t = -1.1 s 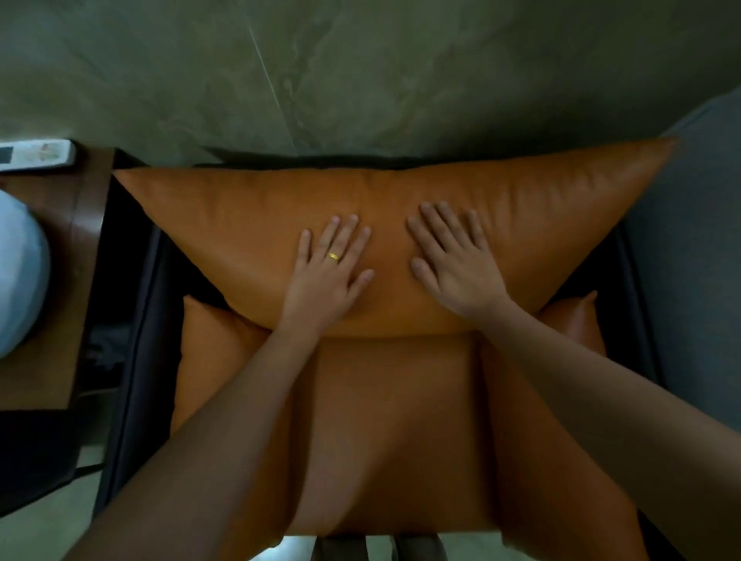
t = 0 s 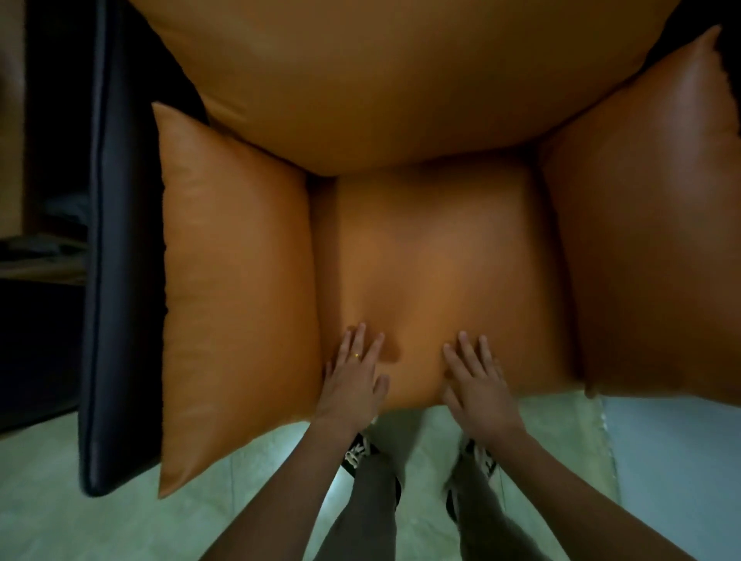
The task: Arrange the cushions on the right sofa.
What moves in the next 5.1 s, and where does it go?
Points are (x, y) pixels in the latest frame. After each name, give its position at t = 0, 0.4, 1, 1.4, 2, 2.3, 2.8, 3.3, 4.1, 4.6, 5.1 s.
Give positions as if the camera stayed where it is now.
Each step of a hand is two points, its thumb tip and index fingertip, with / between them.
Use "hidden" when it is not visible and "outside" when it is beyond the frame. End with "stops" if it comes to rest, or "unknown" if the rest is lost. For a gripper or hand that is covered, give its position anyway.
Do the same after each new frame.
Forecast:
orange leather seat cushion: (440, 283) (440, 283) (440, 283) (440, 283) (444, 299) (441, 300) (436, 300) (435, 315) (430, 312) (413, 311) (408, 308)
left hand: (384, 372)/(379, 329) (400, 392)/(382, 344) (407, 380)/(382, 344) (402, 382)/(379, 351) (392, 375)/(380, 350) (391, 376)/(379, 350) (306, 440)/(284, 424) (279, 408)/(264, 385) (391, 434)/(363, 416) (510, 397)/(510, 363) (511, 378)/(511, 347)
right hand: (444, 383)/(448, 342) (467, 386)/(456, 347) (470, 381)/(471, 347) (475, 378)/(474, 347) (463, 366)/(470, 334) (464, 367)/(469, 335) (453, 377)/(464, 342) (333, 401)/(333, 374) (407, 401)/(411, 378) (582, 396)/(613, 378) (597, 374)/(634, 360)

